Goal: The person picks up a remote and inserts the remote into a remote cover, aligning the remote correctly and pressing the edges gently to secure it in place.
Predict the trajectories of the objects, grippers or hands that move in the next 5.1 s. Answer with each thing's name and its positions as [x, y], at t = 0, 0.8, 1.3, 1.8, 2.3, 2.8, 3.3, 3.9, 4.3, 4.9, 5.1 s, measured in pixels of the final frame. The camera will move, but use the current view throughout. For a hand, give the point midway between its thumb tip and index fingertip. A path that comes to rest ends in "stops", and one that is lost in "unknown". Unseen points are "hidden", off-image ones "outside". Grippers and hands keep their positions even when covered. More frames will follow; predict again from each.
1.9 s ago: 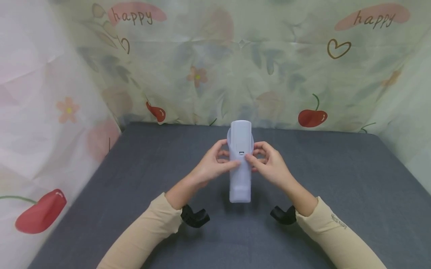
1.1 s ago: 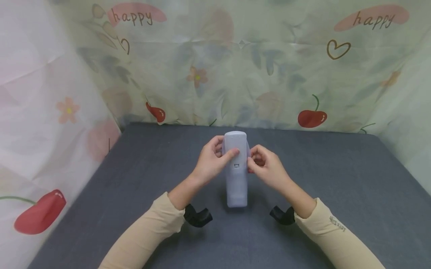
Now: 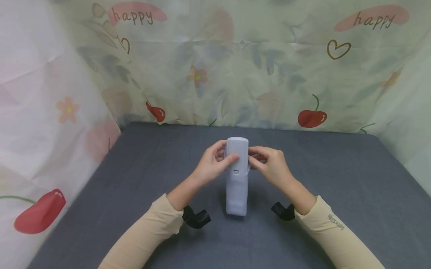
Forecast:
white remote control: [237, 176] [238, 177] [241, 179] [246, 180] [246, 177] [245, 178] [244, 174] [245, 172] [244, 175] [245, 180] [244, 180]
translucent silicone remote cover: [237, 180] [238, 181] [241, 183] [246, 182] [246, 179] [245, 180] [244, 176] [245, 174] [244, 178] stops
left hand: [237, 149] [239, 150] [241, 146] [249, 148] [250, 148] [248, 144] [244, 142] [231, 140] [234, 150] [234, 149] [231, 143]
right hand: [245, 154] [248, 155] [252, 150] [257, 140] [259, 139] [255, 141] [248, 141] [250, 143] [246, 147] stops

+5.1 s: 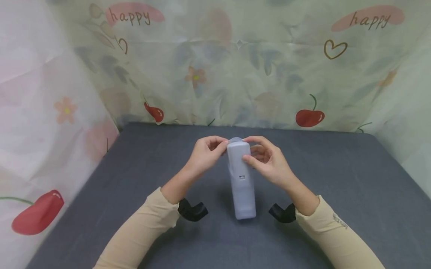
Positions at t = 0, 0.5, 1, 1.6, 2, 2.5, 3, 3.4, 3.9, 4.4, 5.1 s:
white remote control: [242, 180] [239, 179] [238, 179] [239, 176] [238, 176] [237, 172] [237, 176] [239, 178] [238, 175] stops
translucent silicone remote cover: [242, 180] [239, 179] [238, 179] [239, 176] [238, 176] [237, 172] [237, 176] [239, 178] [238, 175] stops
left hand: [229, 143] [225, 141] [228, 145] [231, 146] [233, 144] [236, 147] [238, 150] [238, 149] [237, 147] [234, 145] [233, 144]
right hand: [242, 150] [239, 151] [242, 150] [243, 146] [245, 145] [246, 143] [247, 146] [247, 147] [244, 140] [242, 146] [242, 144]

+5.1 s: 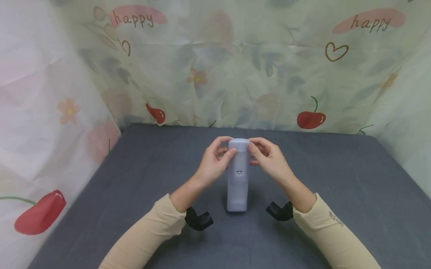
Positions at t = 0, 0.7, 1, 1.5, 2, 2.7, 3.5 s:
white remote control: [238, 175] [239, 172] [240, 166] [241, 150] [236, 153] [237, 154] [239, 164]
translucent silicone remote cover: [238, 175] [239, 172] [240, 166] [241, 150] [236, 153] [237, 154] [239, 164]
left hand: [234, 145] [234, 144] [231, 141] [232, 150] [228, 151] [229, 156] [232, 166]
right hand: [244, 145] [244, 147] [247, 146] [250, 147] [242, 167] [243, 158] [244, 166]

